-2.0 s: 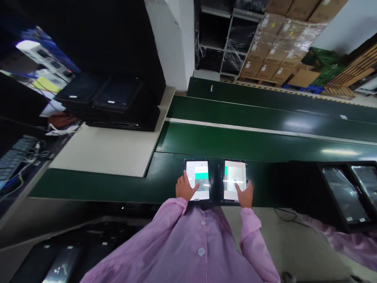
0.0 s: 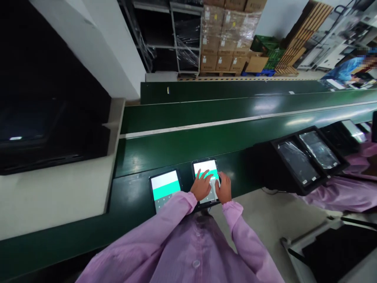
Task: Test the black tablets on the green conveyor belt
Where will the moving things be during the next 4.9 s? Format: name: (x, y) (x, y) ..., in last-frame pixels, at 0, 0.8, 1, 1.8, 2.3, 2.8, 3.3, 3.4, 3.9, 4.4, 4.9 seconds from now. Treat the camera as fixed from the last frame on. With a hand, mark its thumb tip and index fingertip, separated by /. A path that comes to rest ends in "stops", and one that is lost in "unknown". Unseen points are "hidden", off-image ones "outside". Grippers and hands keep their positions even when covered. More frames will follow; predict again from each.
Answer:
left hand: (208, 184)/(214, 176) (196, 191)/(201, 180) (197, 194)/(202, 182) (170, 203)/(170, 193) (171, 198)/(174, 187) (163, 202)/(165, 190) (151, 216)/(152, 204) (153, 215)/(154, 203) (153, 215)/(152, 204) (156, 214)/(157, 202) (158, 213)/(160, 201)
right hand: (217, 181)/(217, 174) (212, 188)/(209, 182) (209, 190)/(206, 183) (211, 183)/(211, 176) (179, 193)/(176, 186) (179, 193)/(176, 185) (174, 196)/(171, 189) (172, 197)/(169, 189) (174, 199)/(170, 192) (173, 198)/(170, 190) (174, 195)/(172, 186)

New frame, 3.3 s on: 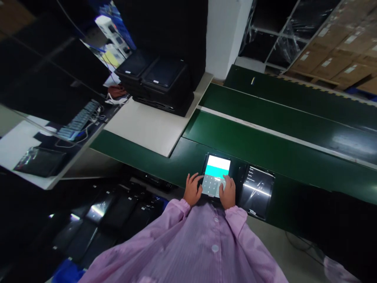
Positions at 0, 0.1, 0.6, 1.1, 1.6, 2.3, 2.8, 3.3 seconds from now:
right hand: (222, 183)/(222, 175) (220, 183)/(220, 174) (221, 186)/(220, 178) (220, 184)/(221, 176) (222, 182)/(223, 174) (225, 185)/(226, 178) (224, 190)/(223, 182) (224, 191)/(224, 183)

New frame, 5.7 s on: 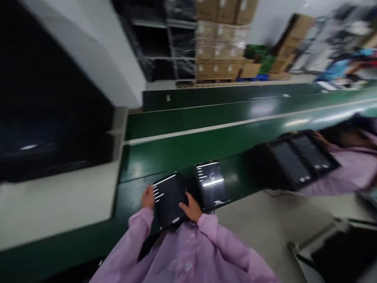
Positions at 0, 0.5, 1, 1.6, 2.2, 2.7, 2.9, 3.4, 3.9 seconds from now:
right hand: (179, 206)/(184, 193) (200, 181)/(198, 174) (210, 180)/(211, 173) (223, 186)/(223, 183) (223, 186)/(223, 183) (220, 185)/(223, 183) (220, 185)/(223, 183) (220, 183)/(223, 181) (203, 182)/(203, 174)

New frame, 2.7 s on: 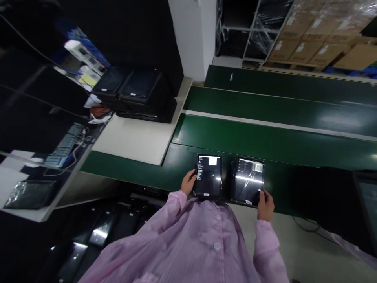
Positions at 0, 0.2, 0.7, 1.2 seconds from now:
left hand: (196, 174)/(197, 169) (196, 176)/(197, 170) (198, 164)/(197, 164) (199, 161)/(198, 162)
right hand: (262, 192)/(262, 191) (262, 192)/(262, 190) (262, 190)/(264, 189) (245, 179)/(247, 172)

